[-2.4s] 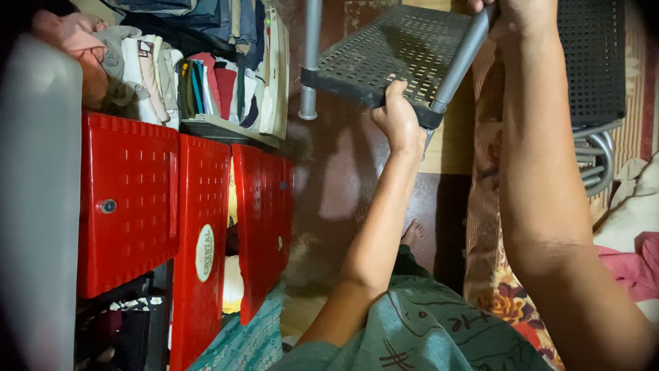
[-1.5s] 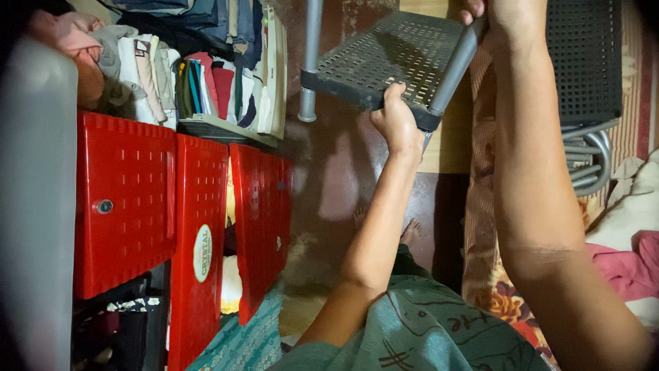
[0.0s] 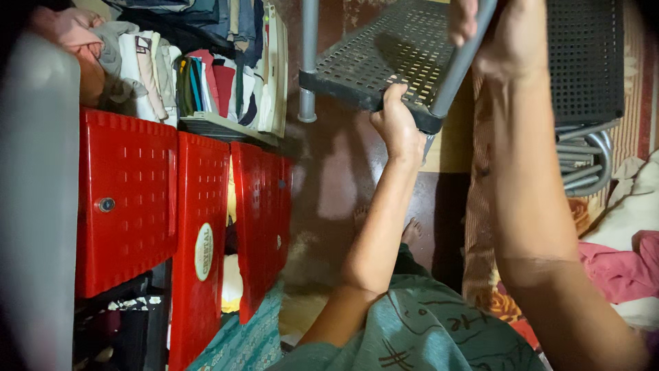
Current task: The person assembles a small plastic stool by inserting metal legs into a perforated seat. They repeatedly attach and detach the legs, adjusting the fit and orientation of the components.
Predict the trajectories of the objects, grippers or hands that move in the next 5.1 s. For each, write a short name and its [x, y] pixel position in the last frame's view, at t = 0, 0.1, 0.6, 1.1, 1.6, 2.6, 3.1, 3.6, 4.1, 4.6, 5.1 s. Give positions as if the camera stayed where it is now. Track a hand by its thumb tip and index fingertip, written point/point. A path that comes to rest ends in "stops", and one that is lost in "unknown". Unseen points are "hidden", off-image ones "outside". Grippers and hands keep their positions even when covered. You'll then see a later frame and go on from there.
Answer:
black perforated plastic seat with legs: [389, 58] [389, 58] [388, 54] [390, 62] [381, 53] [382, 54] [381, 57] [371, 65] [368, 88] [351, 85] [370, 61]
gray straight leg tube: [465, 49] [463, 50] [473, 47] [467, 55] [474, 49] [483, 50] [480, 56] [472, 57] [442, 50] [424, 42] [447, 26]
left hand: [401, 86]/[398, 74] [402, 85]/[400, 74] [402, 81]/[401, 69] [401, 94]/[397, 80] [398, 85]/[397, 71] [400, 87]/[398, 74] [400, 90]/[398, 77] [391, 91]/[389, 80] [372, 88]/[384, 88] [368, 68]/[370, 80] [361, 75]/[383, 67]
right hand: outside/[480, 15] outside/[479, 17] outside/[490, 24] outside/[478, 31] [460, 18]/[476, 63] [465, 28]/[472, 68] [517, 21]/[470, 65] [450, 58]/[435, 93] [423, 118]/[416, 102] [405, 113]/[412, 101] [412, 90]/[420, 77]

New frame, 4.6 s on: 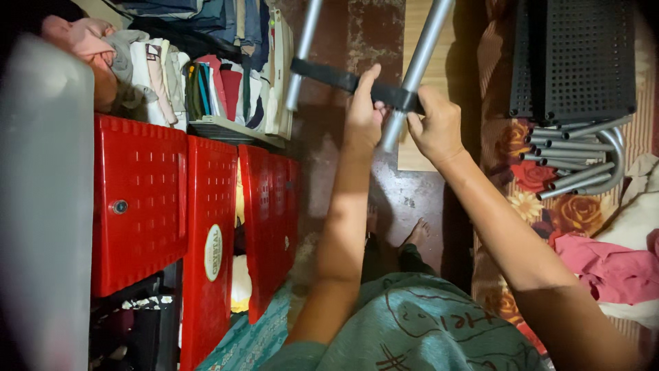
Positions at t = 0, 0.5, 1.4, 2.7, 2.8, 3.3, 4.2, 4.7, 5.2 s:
black perforated plastic seat with legs: [355, 83] [374, 60] [390, 66] [409, 82] [412, 82] [405, 88] [425, 105] [428, 101] [439, 94]
gray straight leg tube: [428, 39] [451, 23] [463, 6] hidden hidden hidden hidden hidden hidden
left hand: [373, 66]/[374, 78] [366, 73]/[388, 66] [434, 109]/[396, 86] [427, 103]/[415, 93] [433, 110]/[410, 84] [422, 126]/[405, 93] [450, 113]/[428, 77] [452, 140]/[434, 97] [450, 134]/[445, 100]
right hand: [409, 111]/[416, 99] [416, 87]/[425, 74] [422, 51]/[433, 42] [404, 73]/[429, 51] [415, 64]/[441, 46] [408, 50]/[433, 34] [420, 41]/[442, 33] [451, 2]/[466, 0] outside

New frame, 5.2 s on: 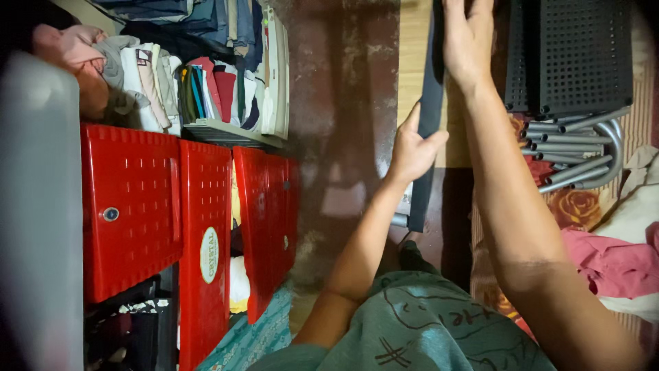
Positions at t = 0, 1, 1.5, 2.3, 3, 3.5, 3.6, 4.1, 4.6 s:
black perforated plastic seat with legs: [431, 93] [427, 98] [438, 97] [443, 95] [445, 84] [440, 83] [441, 84] [438, 84] [442, 78]
left hand: [444, 132]/[438, 98] [405, 94]/[405, 67] [414, 99]/[415, 94] [432, 126]/[432, 115] [428, 122]/[429, 113] [423, 122]/[424, 109] [423, 123]/[424, 110] [417, 121]/[416, 109] [420, 117]/[420, 109]
right hand: outside [461, 74]/[480, 68] [484, 82]/[486, 110] [498, 119]/[496, 125] [516, 159]/[521, 162] [513, 183]/[522, 173] [512, 185]/[520, 174] [526, 184]/[532, 178] [587, 161]/[599, 162]

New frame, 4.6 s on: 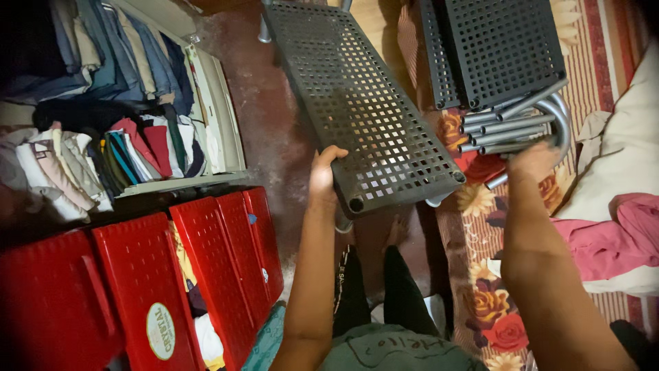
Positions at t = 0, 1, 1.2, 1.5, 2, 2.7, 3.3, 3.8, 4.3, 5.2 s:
black perforated plastic seat with legs: [355, 103] [355, 107] [354, 105] [357, 107] [343, 99] [346, 81] [345, 80] [343, 80] [344, 81] [348, 78]
gray straight leg tube: [520, 169] [482, 54] [452, 45] [418, 93] [391, 111] [390, 105] [375, 109] [363, 117] [345, 134] [340, 145]
left hand: [343, 150]/[343, 138] [336, 148]/[339, 133] [336, 146]/[341, 133] [334, 139]/[338, 130] [324, 127]/[329, 118] [327, 103]/[328, 93] [328, 98]/[329, 89] stops
right hand: [541, 139]/[555, 137] [513, 70]/[525, 48] [522, 23]/[520, 26] [535, 17]/[484, 30] [481, 8]/[438, 28] outside/[445, 8] outside/[431, 9] [450, 5]/[423, 13] [434, 30]/[399, 37] [451, 42]/[398, 94]

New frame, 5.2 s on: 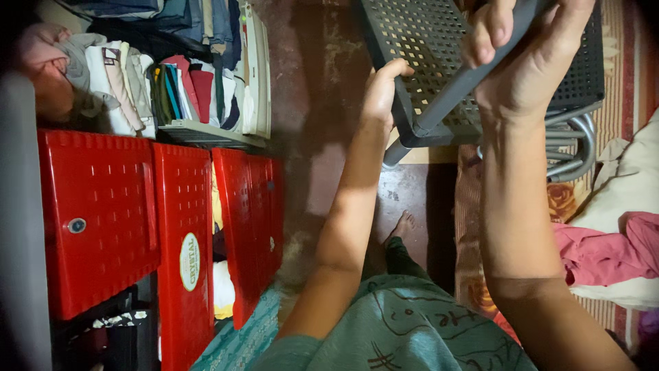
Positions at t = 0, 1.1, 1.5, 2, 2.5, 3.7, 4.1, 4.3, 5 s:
black perforated plastic seat with legs: [427, 52] [421, 55] [422, 55] [412, 55] [413, 56] [418, 63] [418, 64] [423, 65] [398, 61]
gray straight leg tube: [477, 67] [479, 73] [483, 71] [482, 72] [484, 73] [481, 98] [480, 99] [481, 88] [470, 66]
left hand: [405, 65]/[403, 58] [406, 70]/[412, 66] [404, 65]/[413, 68] [399, 67]/[407, 70] [403, 72]/[418, 67] [405, 87]/[405, 74] [402, 85]/[406, 71] [406, 84]/[407, 74] [393, 83]/[390, 71]
right hand: outside/[511, 49] outside/[518, 39] outside/[517, 45] outside/[509, 52] outside/[513, 53] [498, 50]/[501, 78] [503, 40]/[503, 76] [540, 39]/[484, 75] [438, 77]/[433, 82]

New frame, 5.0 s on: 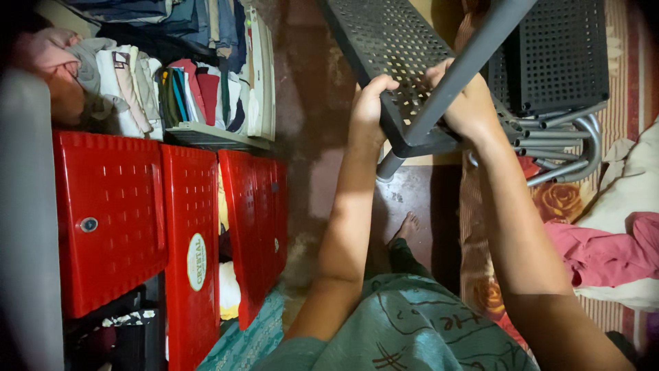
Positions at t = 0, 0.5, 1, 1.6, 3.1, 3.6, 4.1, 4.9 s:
black perforated plastic seat with legs: [396, 60] [401, 72] [397, 72] [398, 63] [398, 50] [412, 45] stops
gray straight leg tube: [468, 64] [445, 78] [449, 88] [418, 73] [323, 39] [316, 42] [325, 49] [325, 69]
left hand: [392, 82]/[389, 70] [379, 93]/[379, 82] [344, 107]/[361, 99] [407, 141]/[413, 129] [441, 109]/[438, 94] [442, 110]/[444, 103] [447, 108]/[445, 98] [451, 121]/[449, 111]
right hand: [436, 76]/[432, 80] [460, 87]/[470, 117] [458, 83]/[450, 115] [456, 78]/[443, 105] [477, 90]/[466, 103] [500, 127]/[494, 135] [512, 150]/[519, 158] [498, 159]/[491, 158]

